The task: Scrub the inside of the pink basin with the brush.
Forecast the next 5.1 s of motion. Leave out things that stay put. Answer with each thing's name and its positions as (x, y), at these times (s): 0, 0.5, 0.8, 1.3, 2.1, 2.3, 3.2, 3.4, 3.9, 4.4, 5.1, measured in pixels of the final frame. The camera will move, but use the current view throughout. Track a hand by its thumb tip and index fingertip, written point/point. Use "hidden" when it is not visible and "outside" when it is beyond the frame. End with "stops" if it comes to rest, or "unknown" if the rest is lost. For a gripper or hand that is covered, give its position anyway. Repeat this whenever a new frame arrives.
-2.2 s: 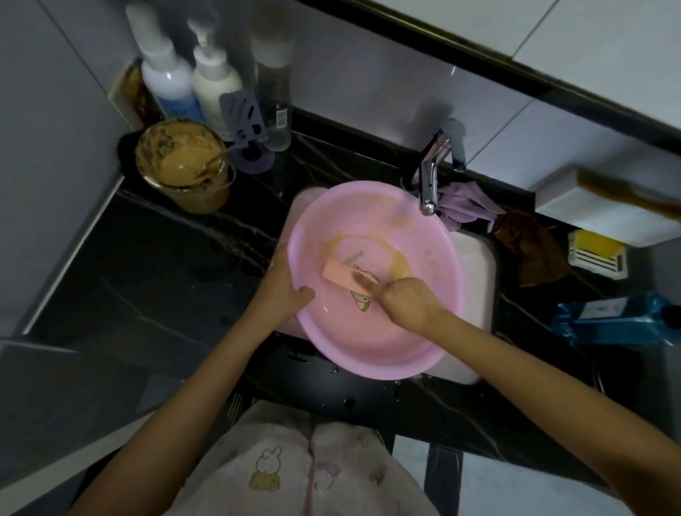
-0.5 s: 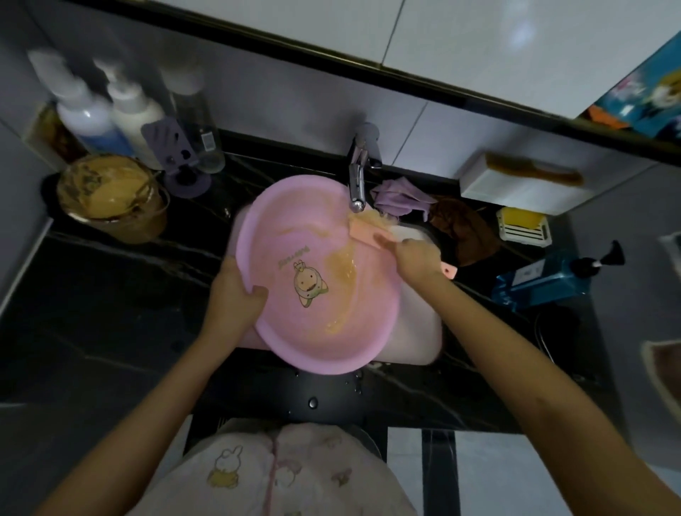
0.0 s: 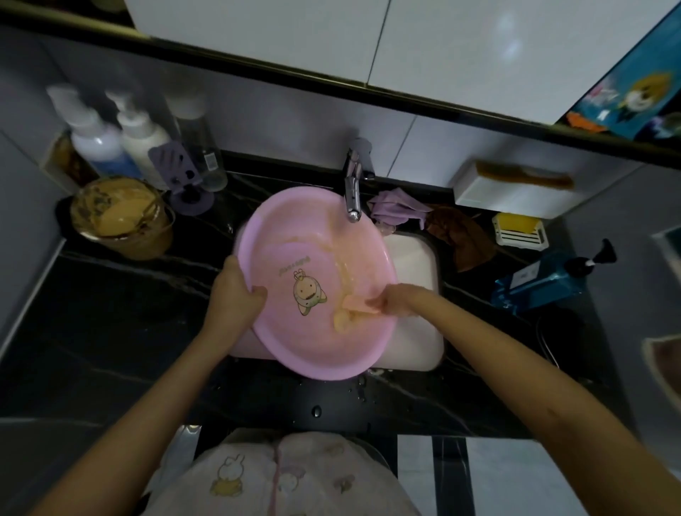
pink plastic basin: (317, 283) (321, 289) (320, 290) (318, 288) (311, 289) (312, 289) (315, 289) (311, 289) (328, 294) (299, 284) (295, 286)
peach long-handled scrub brush: (368, 305) (364, 242) (367, 281) (349, 227) (337, 351) (351, 340) (367, 335) (379, 287) (383, 307) (338, 346) (338, 235)
left hand: (257, 287)/(247, 266) (257, 286)/(244, 263) (254, 277)/(243, 257) (252, 274)/(243, 250) (241, 269)/(231, 253) (241, 270)/(233, 252) (248, 267)/(241, 245) (247, 262)/(250, 244) (270, 317)/(261, 292) (232, 257)/(223, 195) (235, 236)/(238, 190)
right hand: (370, 302)/(383, 303) (362, 245)/(382, 250) (364, 280)/(384, 272) (362, 236)/(358, 224) (365, 354)/(333, 348) (373, 339)/(353, 335) (390, 331)/(371, 326) (388, 292)/(379, 275) (390, 312)/(388, 300) (355, 349)/(335, 347) (359, 246)/(343, 228)

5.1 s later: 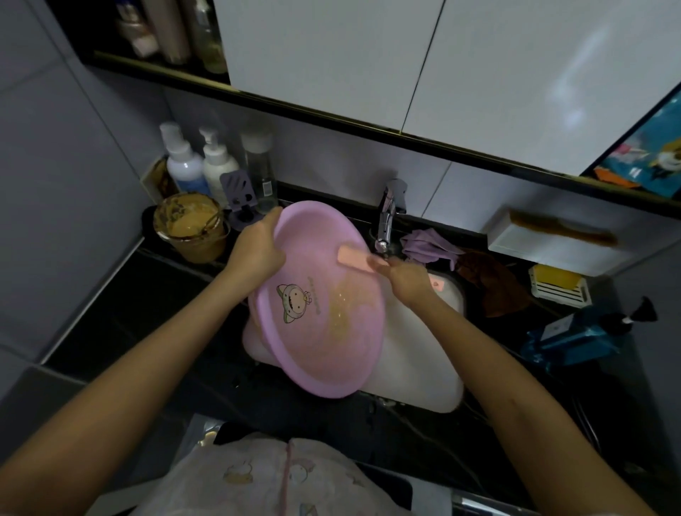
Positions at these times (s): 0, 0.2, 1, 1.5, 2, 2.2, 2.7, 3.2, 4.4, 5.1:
pink plastic basin: (319, 299) (320, 298) (320, 291) (320, 291) (324, 291) (325, 289) (328, 287) (327, 286) (316, 288) (306, 293)
peach long-handled scrub brush: (367, 263) (365, 293) (358, 306) (332, 364) (368, 325) (370, 324) (325, 364) (367, 285) (365, 306) (302, 315)
left hand: (274, 247)/(284, 209) (276, 245)/(288, 208) (276, 241)/(291, 203) (274, 241)/(286, 202) (281, 238)/(293, 196) (280, 240)/(294, 197) (286, 236)/(300, 195) (287, 235)/(308, 199) (266, 242)/(288, 207) (252, 247)/(269, 211)
right hand: (386, 275)/(373, 258) (371, 294)/(378, 289) (374, 315)/(358, 299) (364, 373)/(330, 363) (376, 328)/(380, 317) (396, 324)/(372, 311) (338, 375)/(324, 356) (390, 307)/(373, 281) (378, 323)/(372, 306) (301, 317)/(302, 332)

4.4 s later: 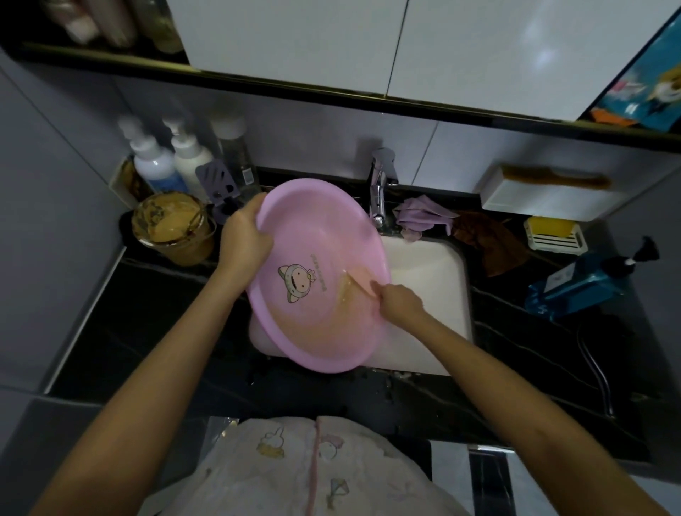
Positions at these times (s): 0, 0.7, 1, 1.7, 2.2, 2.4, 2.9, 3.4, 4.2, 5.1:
pink plastic basin: (318, 276) (308, 281) (309, 283) (309, 284) (306, 284) (304, 285) (304, 284) (302, 283) (304, 284) (308, 282)
peach long-handled scrub brush: (368, 284) (307, 303) (320, 287) (346, 305) (316, 288) (315, 309) (338, 285) (352, 326) (252, 293) (381, 329)
left hand: (258, 235)/(275, 194) (245, 243)/(256, 202) (245, 252)/(254, 208) (244, 259)/(250, 217) (240, 263)/(245, 220) (238, 266)/(243, 222) (237, 264)/(243, 220) (236, 267)/(242, 222) (230, 237)/(250, 242) (246, 271)/(246, 238)
right hand: (384, 300)/(374, 283) (306, 306)/(309, 320) (317, 297)/(325, 281) (345, 311)/(350, 313) (315, 300)/(324, 280) (321, 315)/(322, 300) (339, 297)/(346, 273) (359, 326)/(347, 314) (255, 296)/(243, 289) (386, 344)/(375, 321)

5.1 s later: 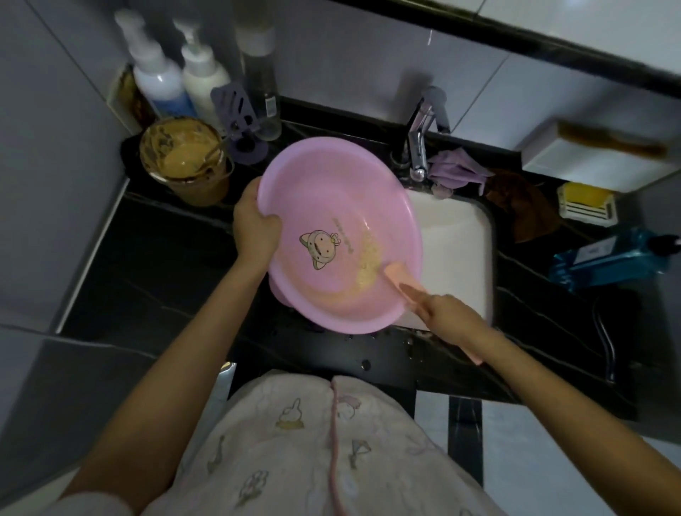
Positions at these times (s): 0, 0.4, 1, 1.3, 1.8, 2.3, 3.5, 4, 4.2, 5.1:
peach long-handled scrub brush: (409, 289) (406, 280) (418, 282) (417, 283) (368, 316) (346, 315) (322, 323) (347, 319) (306, 301) (442, 245)
left hand: (273, 218)/(274, 181) (273, 218)/(274, 179) (272, 220)/(278, 183) (273, 220)/(278, 185) (272, 220)/(282, 189) (272, 225)/(280, 196) (272, 226)/(278, 194) (277, 228)/(281, 205) (275, 228)/(279, 204) (284, 237)/(279, 207)
right hand: (413, 304)/(402, 280) (407, 292)/(401, 271) (420, 296)/(419, 269) (415, 296)/(414, 276) (368, 321)/(361, 302) (350, 322)/(345, 301) (320, 333)/(324, 299) (347, 332)/(352, 301) (303, 321)/(315, 289) (439, 250)/(457, 236)

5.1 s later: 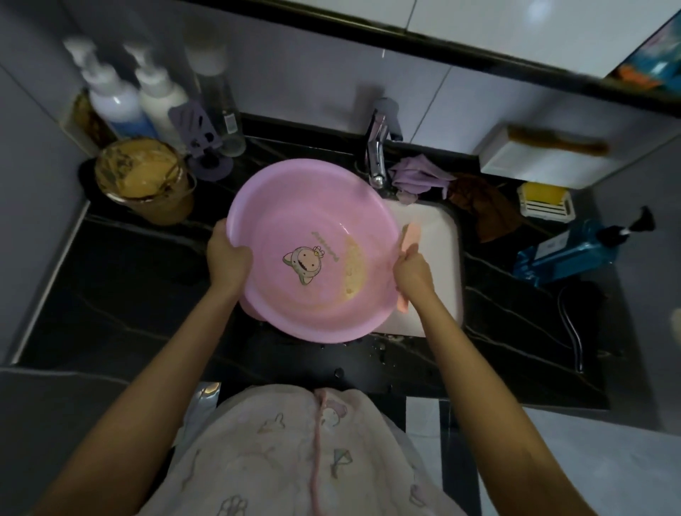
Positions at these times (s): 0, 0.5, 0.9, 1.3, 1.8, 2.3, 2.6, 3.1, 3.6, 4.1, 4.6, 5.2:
pink plastic basin: (315, 250) (309, 249) (301, 249) (301, 249) (299, 247) (300, 248) (301, 248) (303, 250) (306, 249) (321, 273) (329, 267) (327, 264)
peach long-handled scrub brush: (408, 248) (370, 206) (352, 194) (333, 181) (331, 180) (320, 167) (291, 167) (254, 187) (270, 176) (251, 231) (281, 279) (327, 260)
left hand: (248, 250)/(242, 220) (241, 256)/(236, 223) (239, 265)/(231, 231) (237, 264)/(230, 235) (233, 266)/(226, 239) (234, 262)/(229, 235) (231, 261)/(228, 236) (230, 258)/(226, 234) (233, 255)/(231, 232) (215, 226)/(243, 229) (247, 246)/(254, 242) (248, 260)/(250, 242)
right hand: (404, 253)/(421, 239) (364, 219)/(383, 202) unknown

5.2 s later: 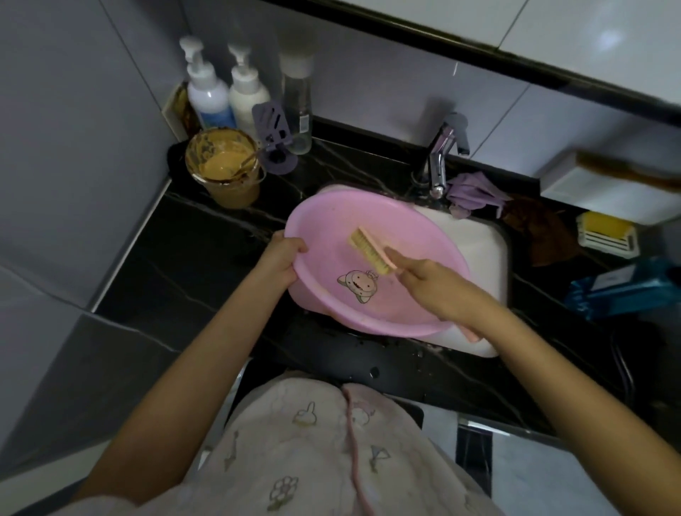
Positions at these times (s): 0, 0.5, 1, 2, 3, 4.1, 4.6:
pink plastic basin: (378, 264) (376, 263) (370, 261) (370, 261) (345, 235) (354, 226) (360, 235)
peach long-handled scrub brush: (383, 259) (350, 293) (368, 320) (508, 277) (409, 207) (377, 298) (473, 249)
left hand: (305, 250)/(309, 233) (305, 251)/(307, 234) (296, 258)/(293, 239) (296, 244)/(294, 220) (265, 199)/(267, 155) (286, 218)/(285, 187) (271, 217)/(274, 187)
right hand: (397, 268)/(383, 242) (362, 312)/(347, 279) (386, 338)/(370, 302) (508, 283)/(518, 265) (433, 228)/(416, 208) (401, 303)/(377, 296) (466, 270)/(467, 262)

